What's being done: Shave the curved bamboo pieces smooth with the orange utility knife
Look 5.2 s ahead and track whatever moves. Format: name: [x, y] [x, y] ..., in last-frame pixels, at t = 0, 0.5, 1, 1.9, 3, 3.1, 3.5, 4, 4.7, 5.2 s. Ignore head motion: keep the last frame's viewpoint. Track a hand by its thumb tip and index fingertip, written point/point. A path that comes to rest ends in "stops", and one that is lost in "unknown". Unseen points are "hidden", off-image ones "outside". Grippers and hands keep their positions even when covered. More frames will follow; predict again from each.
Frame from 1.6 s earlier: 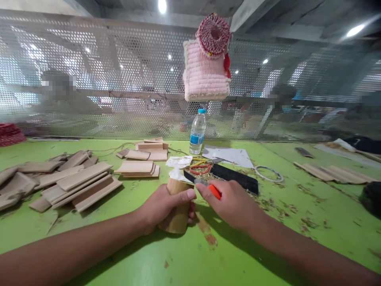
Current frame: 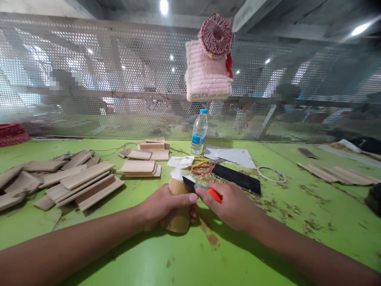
curved bamboo piece: [179, 209] [180, 210] [181, 200] [180, 210] [179, 210] [179, 210] [179, 211] [179, 205] stops
orange utility knife: [208, 191] [209, 188] [211, 187] [207, 194] [206, 200] [205, 200] [205, 199] [202, 194] [204, 189] [204, 196]
left hand: [199, 198]/[196, 203] [200, 195]/[195, 206] [199, 205]/[196, 203] [200, 202]/[196, 207] [198, 206]/[195, 207] [198, 205]/[195, 207] [198, 203]/[195, 206] [196, 193]/[194, 201] [195, 191]/[191, 199] [197, 198]/[195, 202]
right hand: [196, 192]/[217, 205] [199, 189]/[218, 202] [200, 187]/[219, 201] [197, 195]/[217, 206] [195, 204]/[214, 213] [196, 204]/[214, 214] [194, 204]/[214, 213] [192, 193]/[209, 204] [193, 190]/[212, 202] [193, 200]/[212, 208]

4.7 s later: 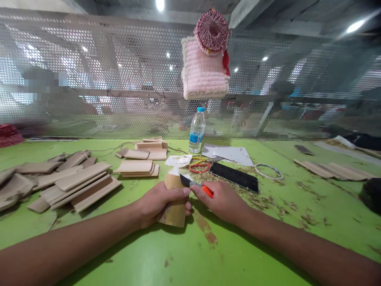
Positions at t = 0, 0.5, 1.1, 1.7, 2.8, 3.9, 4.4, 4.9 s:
curved bamboo piece: [174, 204] [177, 206] [176, 198] [176, 197] [188, 180] [194, 201] [187, 193] [183, 187]
orange utility knife: [202, 188] [202, 195] [207, 183] [206, 184] [216, 172] [216, 173] [218, 170] [202, 199]
left hand: [193, 190]/[189, 198] [195, 198]/[193, 201] [173, 168]/[190, 191] [171, 167]/[189, 184] [184, 175]/[178, 161] [196, 220]/[204, 210] [197, 215]/[201, 204] [198, 208]/[198, 199]
right hand: [191, 190]/[210, 201] [191, 199]/[210, 207] [197, 183]/[212, 196] [197, 183]/[211, 198] [203, 169]/[198, 167] [203, 176]/[195, 172] [207, 171]/[206, 172] [191, 202]/[207, 207]

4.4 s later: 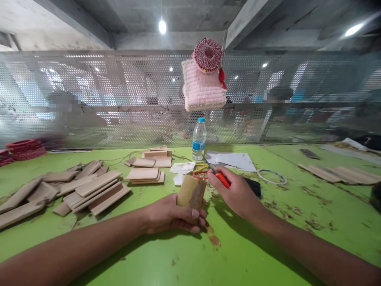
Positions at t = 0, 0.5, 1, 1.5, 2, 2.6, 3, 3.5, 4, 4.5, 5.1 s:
curved bamboo piece: [191, 197] [187, 192] [187, 191] [187, 190] [184, 189] [186, 190] [184, 191] [185, 189] [184, 185] [185, 188] [182, 187]
orange utility knife: [219, 176] [206, 204] [205, 204] [204, 203] [204, 202] [205, 204] [208, 193] [204, 202] [205, 199] [203, 202] [205, 192]
left hand: [201, 217]/[205, 208] [201, 210]/[202, 203] [200, 208]/[202, 200] [201, 206]/[203, 202] [200, 204]/[201, 197] [201, 207]/[202, 202] [201, 203]/[201, 199] [201, 204]/[202, 202] [199, 198]/[199, 201] [198, 203]/[203, 201] [197, 194]/[198, 198]
right hand: [209, 176]/[209, 178] [196, 206]/[211, 212] [195, 206]/[211, 212] [196, 205]/[210, 211] [196, 203]/[210, 209] [195, 207]/[212, 213] [199, 192]/[215, 204] [194, 204]/[213, 212] [195, 198]/[212, 208] [192, 203]/[210, 211] [196, 191]/[211, 203]

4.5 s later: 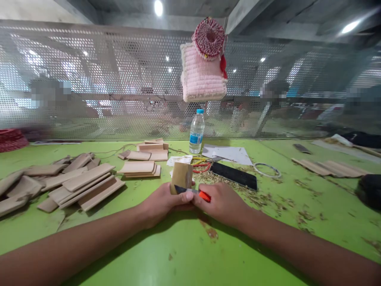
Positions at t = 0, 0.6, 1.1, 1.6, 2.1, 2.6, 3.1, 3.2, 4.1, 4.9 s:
curved bamboo piece: [181, 181] [178, 180] [180, 179] [181, 180] [181, 180] [180, 182] [182, 190] [182, 190] [183, 186] [182, 185]
orange utility knife: [199, 195] [202, 185] [198, 191] [198, 193] [198, 192] [204, 182] [204, 185] [203, 186] [199, 196] [198, 195]
left hand: [196, 196]/[200, 195] [194, 187]/[194, 191] [196, 189]/[198, 195] [197, 197]/[201, 195] [198, 193]/[197, 194] [197, 195]/[196, 189] [195, 197]/[197, 192] [195, 198]/[197, 193] [196, 205]/[200, 198] [197, 199]/[199, 199]
right hand: [188, 196]/[206, 204] [192, 184]/[207, 196] [189, 192]/[204, 200] [187, 195]/[204, 204] [189, 192]/[204, 200] [194, 182]/[210, 193] [194, 186]/[213, 196] [193, 189]/[211, 197] [188, 202]/[206, 205] [187, 198]/[204, 205]

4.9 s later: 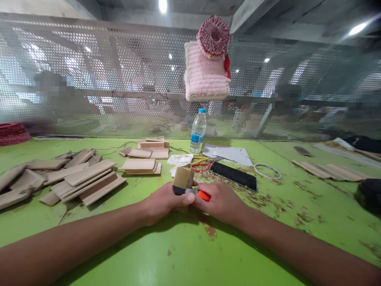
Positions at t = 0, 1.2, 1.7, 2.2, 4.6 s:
orange utility knife: [198, 194] [200, 193] [199, 191] [199, 194] [206, 183]
left hand: [197, 197]/[199, 198] [201, 199]/[185, 208] [198, 194]/[193, 205] [201, 198]/[191, 206] unknown
right hand: [188, 196]/[204, 203] [189, 195]/[205, 202] [190, 191]/[207, 198] [190, 194]/[207, 199] [196, 184]/[211, 194]

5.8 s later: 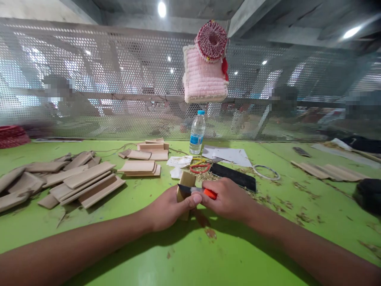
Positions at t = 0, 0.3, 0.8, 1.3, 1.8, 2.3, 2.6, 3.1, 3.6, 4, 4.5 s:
curved bamboo piece: [185, 195] [183, 194] [180, 190] [179, 192] [179, 194] [182, 202] [187, 192] [189, 187] [185, 181] stops
orange utility knife: [204, 191] [204, 190] [208, 181] [203, 192] [203, 185] [205, 186] [211, 175] [214, 173] [202, 194] [202, 198] [203, 197]
left hand: [203, 197]/[197, 211] [201, 193]/[196, 209] [189, 181]/[195, 190] [174, 167]/[194, 180] [175, 168]/[195, 183] [179, 169]/[198, 198] [196, 200]/[202, 202] [198, 208]/[202, 201] [197, 203]/[199, 196] [199, 206]/[200, 200] [199, 200]/[197, 200]
right hand: [194, 195]/[211, 201] [194, 190]/[211, 197] [198, 181]/[215, 192] [193, 193]/[209, 202] [203, 187]/[207, 199] [194, 191]/[192, 183] [196, 184]/[198, 184] [203, 175]/[207, 177] [192, 199]/[207, 203] [192, 204]/[207, 206] [193, 200]/[209, 205]

